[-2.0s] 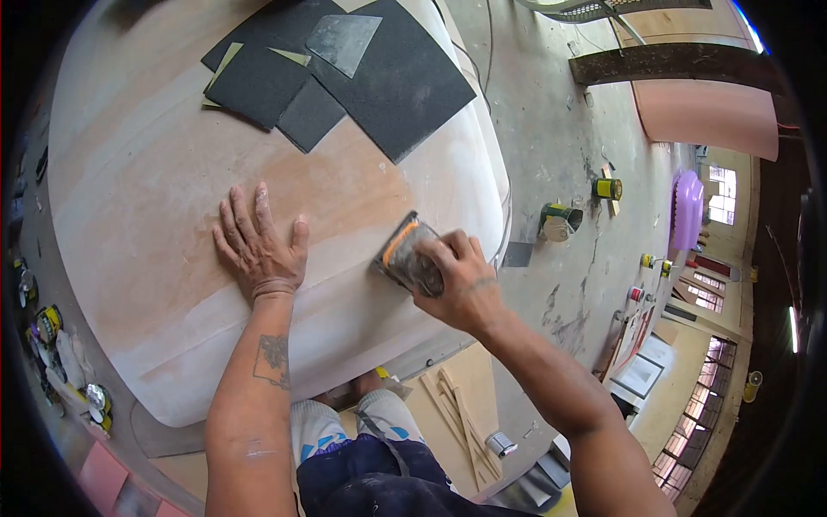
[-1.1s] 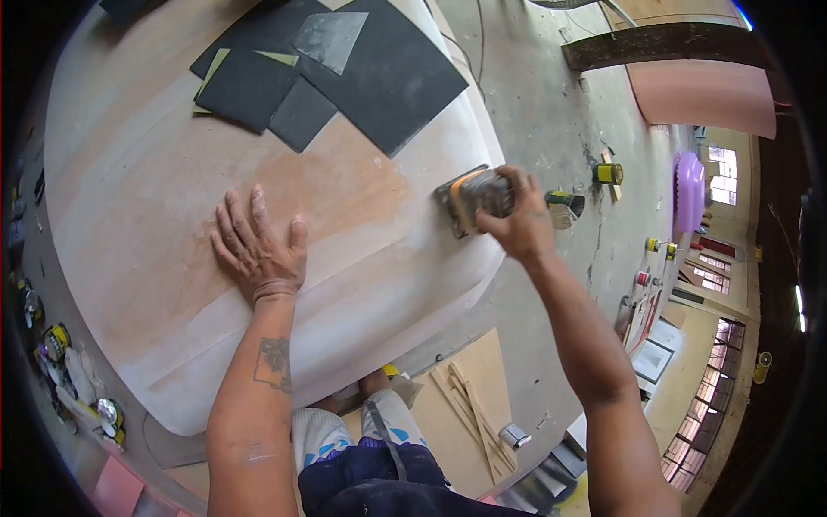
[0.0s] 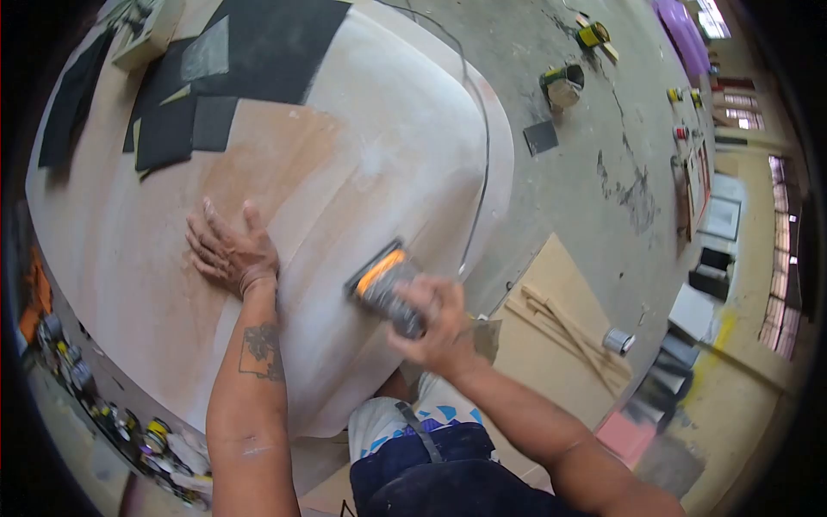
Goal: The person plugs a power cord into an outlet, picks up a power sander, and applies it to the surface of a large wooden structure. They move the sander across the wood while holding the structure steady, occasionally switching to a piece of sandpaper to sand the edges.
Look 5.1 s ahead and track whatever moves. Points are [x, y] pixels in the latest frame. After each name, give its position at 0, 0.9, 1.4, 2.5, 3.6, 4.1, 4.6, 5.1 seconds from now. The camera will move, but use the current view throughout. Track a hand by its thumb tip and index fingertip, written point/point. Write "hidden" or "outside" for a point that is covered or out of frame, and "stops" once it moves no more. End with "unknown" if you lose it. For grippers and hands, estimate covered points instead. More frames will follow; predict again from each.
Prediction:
orange and grey corded power sander: [390, 287] [426, 301] [511, 158] [508, 184] [477, 186] [462, 231] [427, 293] [493, 201]
right hand: [394, 330]/[398, 286] [417, 335]/[436, 301] [512, 166]/[535, 140] [527, 187]/[532, 176] [464, 217]/[487, 172] [457, 259]/[484, 224] [422, 325]/[448, 295] [498, 215]/[527, 191]

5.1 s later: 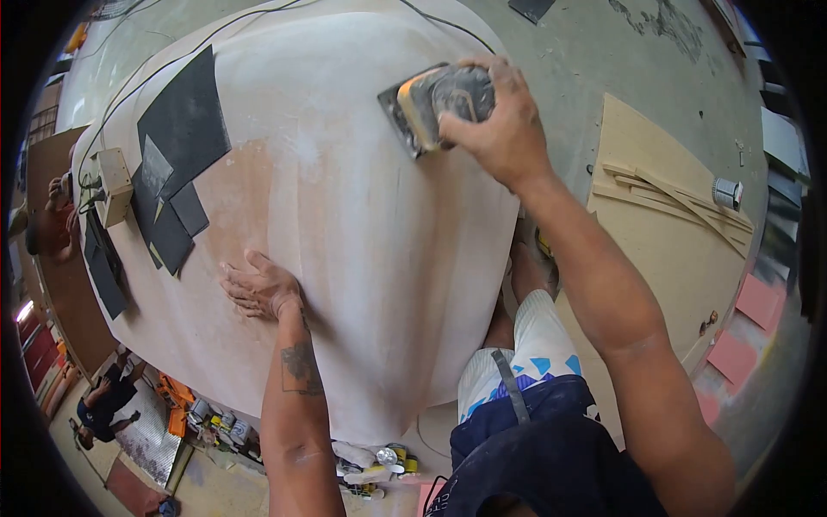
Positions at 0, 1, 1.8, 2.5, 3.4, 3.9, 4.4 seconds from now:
orange and grey corded power sander: [433, 107] [439, 194] [442, 185] [423, 116] [444, 251] [485, 107] [473, 152]
left hand: [248, 250]/[221, 267] [245, 251]/[221, 267] [246, 252]/[220, 267] [246, 252]/[221, 267] [245, 249]/[222, 265] [338, 144]/[289, 120] [358, 89]/[322, 62]
right hand: [451, 120]/[469, 68] [453, 223]/[463, 168] [457, 218]/[466, 164] [436, 148]/[437, 85] [452, 288]/[461, 244] [487, 130]/[510, 88] [476, 197]/[495, 142]

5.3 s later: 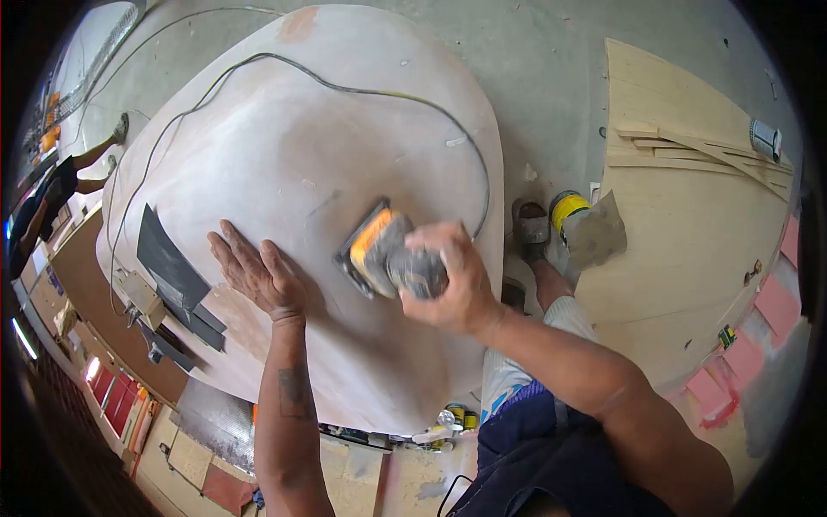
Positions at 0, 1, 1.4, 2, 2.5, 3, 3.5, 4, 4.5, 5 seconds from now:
orange and grey corded power sander: [390, 256] [385, 270] [396, 327] [392, 334] [344, 266] [370, 284] [384, 338] [344, 274] [395, 326] [407, 325]
right hand: [410, 286]/[413, 239] [391, 282]/[403, 236] [410, 345]/[411, 320] [407, 350]/[408, 324] [362, 285]/[377, 228] [381, 306]/[405, 249] [395, 365]/[411, 319] [354, 296]/[377, 229] [399, 349]/[419, 302] [414, 350]/[430, 314]

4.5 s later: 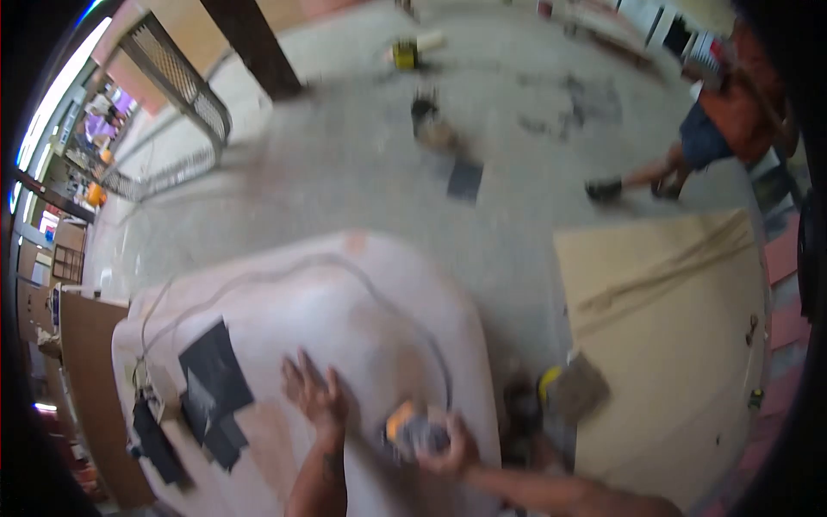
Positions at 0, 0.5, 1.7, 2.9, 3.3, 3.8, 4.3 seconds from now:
orange and grey corded power sander: [415, 433] [424, 429] [413, 347] [420, 363] [427, 365] [424, 356] [431, 362]
right hand: [417, 453]/[432, 413] [429, 453]/[440, 417] [421, 357]/[433, 320] [429, 384]/[435, 345] [441, 381]/[437, 343] [440, 372]/[433, 337] [448, 380]/[434, 344]

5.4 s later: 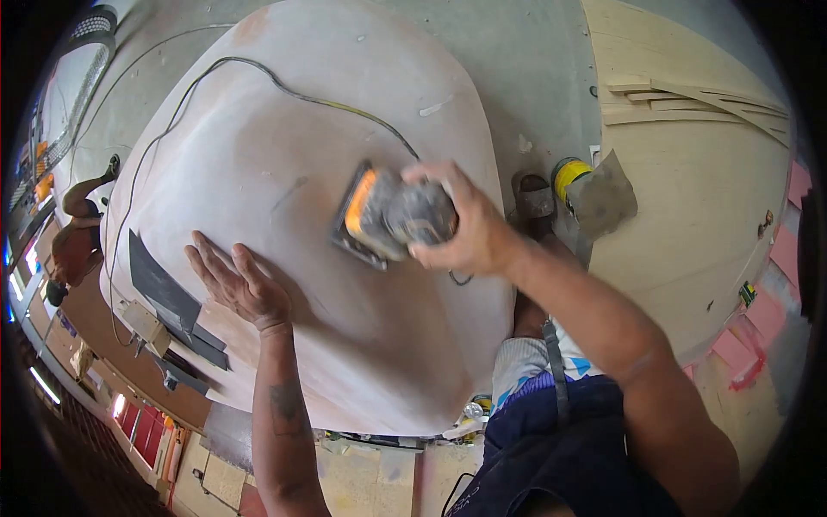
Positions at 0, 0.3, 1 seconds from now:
orange and grey corded power sander: [392, 216] [421, 278] [379, 220]
right hand: [419, 245]/[413, 175] [445, 304]/[436, 256] [397, 246]/[405, 174]

